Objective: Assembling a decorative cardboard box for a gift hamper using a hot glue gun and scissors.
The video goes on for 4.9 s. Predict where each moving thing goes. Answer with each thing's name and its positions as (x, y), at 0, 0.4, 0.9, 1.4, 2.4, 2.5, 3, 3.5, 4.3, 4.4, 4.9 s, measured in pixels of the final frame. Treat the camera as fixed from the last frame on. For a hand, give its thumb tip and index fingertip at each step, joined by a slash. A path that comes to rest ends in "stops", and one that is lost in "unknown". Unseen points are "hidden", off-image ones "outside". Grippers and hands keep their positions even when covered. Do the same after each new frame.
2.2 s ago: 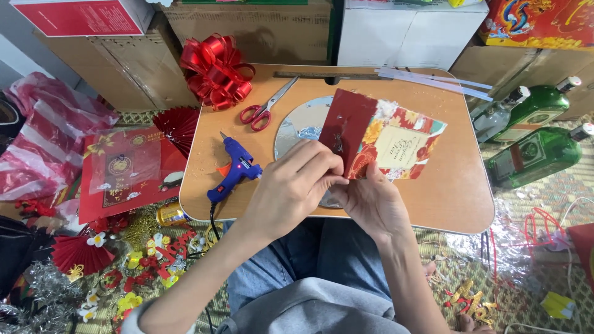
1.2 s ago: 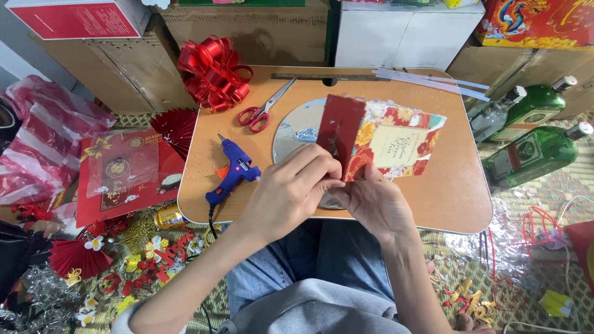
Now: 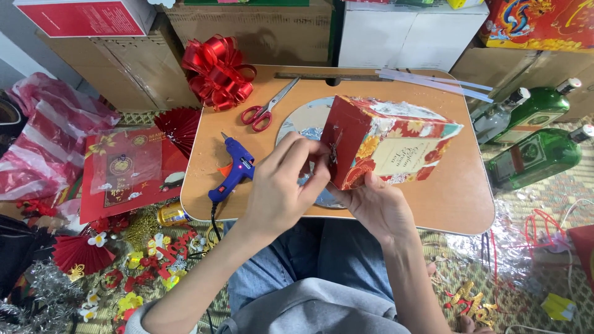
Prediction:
red floral cardboard box: (390, 143) (391, 143) (369, 147) (364, 145) (358, 147) (356, 143) (336, 149) (323, 149) (300, 158) (299, 158) (304, 158)
left hand: (328, 155)/(330, 155) (328, 156)/(329, 159) (309, 190)/(300, 202) (324, 167)/(322, 158) (338, 189)/(334, 192) (342, 191)/(342, 184) (339, 153)/(331, 150) (349, 180)/(343, 172) (339, 199)/(319, 184) (339, 201)/(318, 183) (333, 190)/(327, 182)
right hand: (377, 170)/(347, 157) (372, 180)/(353, 161) (406, 159)/(353, 162) (399, 155)/(354, 154) (399, 150)/(345, 166) (404, 148)/(343, 170) (341, 185)/(385, 146) (322, 180)/(346, 133) (322, 193)/(310, 150) (322, 196)/(308, 153) (321, 194)/(309, 143)

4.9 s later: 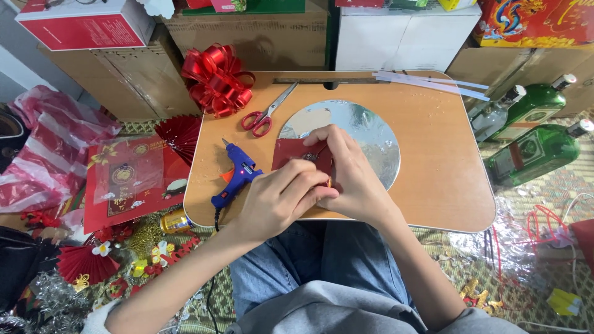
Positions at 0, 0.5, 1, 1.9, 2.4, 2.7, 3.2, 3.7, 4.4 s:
red floral cardboard box: (303, 158) (302, 153) (308, 151) (314, 147) (342, 152) (345, 152) (361, 158) (362, 175) (363, 174)
left hand: (332, 189)/(326, 181) (348, 191)/(328, 180) (356, 190)/(337, 173) (359, 186)/(344, 173) (345, 180)/(318, 189) (349, 198)/(340, 192) (330, 190)/(308, 206) (327, 164)/(328, 165) (333, 170)/(336, 158)
right hand: (320, 193)/(307, 143) (306, 191)/(311, 138) (309, 194)/(319, 136) (324, 180)/(328, 138) (339, 172)/(354, 128) (355, 177)/(363, 130) (364, 181)/(379, 139) (376, 196)/(371, 153) (378, 195)/(368, 147)

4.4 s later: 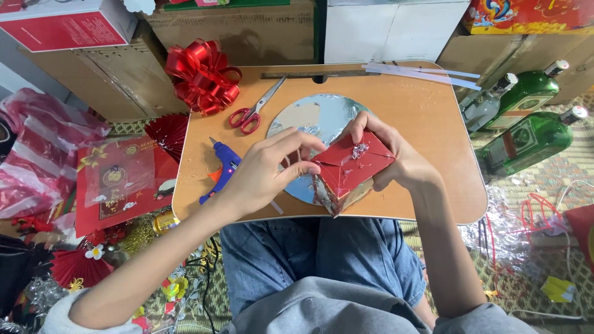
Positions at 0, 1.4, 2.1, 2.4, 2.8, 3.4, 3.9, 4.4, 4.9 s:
red floral cardboard box: (351, 169) (361, 157) (360, 166) (358, 165) (356, 159) (358, 160) (353, 160) (361, 167) (355, 170)
left hand: (320, 166)/(323, 153) (324, 147)/(332, 139) (320, 157)/(325, 153) (312, 169)/(326, 164) (317, 161)/(317, 162) (326, 156)/(322, 159) (312, 155)/(321, 143) (321, 152)/(324, 151) (324, 156)/(327, 147)
right hand: (368, 189)/(356, 141) (376, 181)/(379, 141) (379, 181)/(366, 141) (380, 184)/(360, 146) (375, 177)/(366, 137) (377, 172)/(364, 132) (373, 177)/(356, 133) (369, 193)/(377, 151) (360, 197)/(373, 157)

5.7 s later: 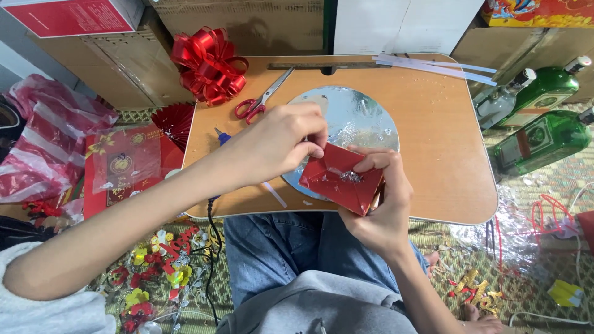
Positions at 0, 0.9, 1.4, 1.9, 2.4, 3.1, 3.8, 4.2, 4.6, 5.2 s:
red floral cardboard box: (343, 177) (353, 168) (355, 161) (344, 171) (351, 165) (374, 150) (318, 135) (330, 149) (320, 151) (322, 152)
left hand: (321, 148)/(317, 151) (310, 179)/(306, 164) (316, 170)/(309, 165) (308, 193)/(300, 182) (314, 179)/(309, 155) (321, 130)/(320, 135) (342, 172)/(297, 93) (365, 181)/(335, 100) (369, 171)/(353, 102) (365, 181)/(344, 98)
right hand: (341, 197)/(356, 168) (355, 191)/(370, 155) (354, 187)/(371, 149) (346, 191)/(357, 160) (343, 182)/(370, 156) (346, 168)/(352, 162) (341, 176)/(336, 128) (333, 120)/(338, 113) (353, 110)/(352, 121) (345, 127)/(357, 111)

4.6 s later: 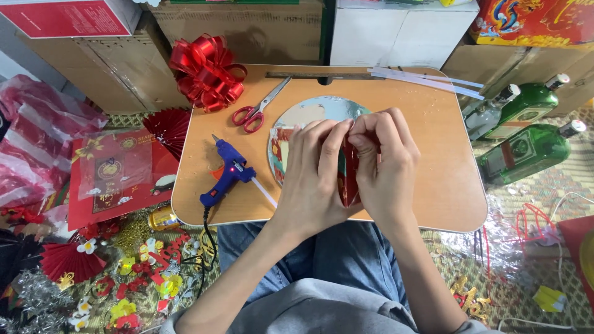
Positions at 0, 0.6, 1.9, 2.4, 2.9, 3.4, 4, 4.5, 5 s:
red floral cardboard box: (320, 162) (322, 162) (332, 165) (342, 175) (327, 170) (334, 176) (336, 174) (352, 177) (335, 168)
left hand: (367, 181)/(353, 116) (362, 191)/(345, 112) (380, 193)/(364, 118) (389, 212)/(373, 126) (369, 198)/(362, 132) (371, 212)/(365, 136) (375, 212)/(367, 130) (380, 218)/(366, 130) (380, 192)/(367, 128)
right hand: (353, 124)/(352, 134) (346, 140)/(357, 125) (363, 155)/(378, 135) (374, 148)/(371, 145) (368, 158)/(371, 130) (386, 156)/(376, 136) (374, 151)/(380, 143) (416, 142)/(421, 142) (371, 154)/(373, 143)

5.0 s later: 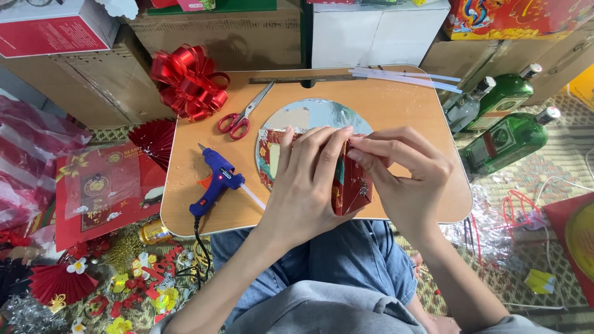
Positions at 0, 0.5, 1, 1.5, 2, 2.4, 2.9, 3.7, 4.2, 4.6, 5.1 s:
red floral cardboard box: (320, 170) (314, 162) (320, 131) (339, 137) (342, 151) (342, 153) (337, 143) (311, 118) (346, 144) (356, 144) (359, 145)
blue hot glue gun: (218, 177) (218, 177) (218, 177) (218, 177) (218, 177) (218, 177) (218, 177) (218, 177) (218, 177) (223, 178) (150, 177)
left hand: (366, 191)/(348, 129) (363, 176)/(343, 120) (353, 171)/(286, 84) (370, 169)/(321, 94) (368, 183)/(334, 103) (372, 187)/(339, 104) (364, 186)/(319, 97) (333, 157)/(274, 88) (350, 200)/(302, 125) (237, 193)/(205, 162) (154, 186)/(163, 187)
right hand: (354, 154)/(355, 143) (354, 163)/(347, 160) (459, 149)/(454, 149) (383, 170)/(389, 157) (367, 156)/(348, 144) (362, 142)/(359, 133) (425, 123)/(437, 128) (485, 170)/(487, 170) (397, 148)/(360, 149) (384, 143)/(364, 146) (389, 144)/(368, 151)

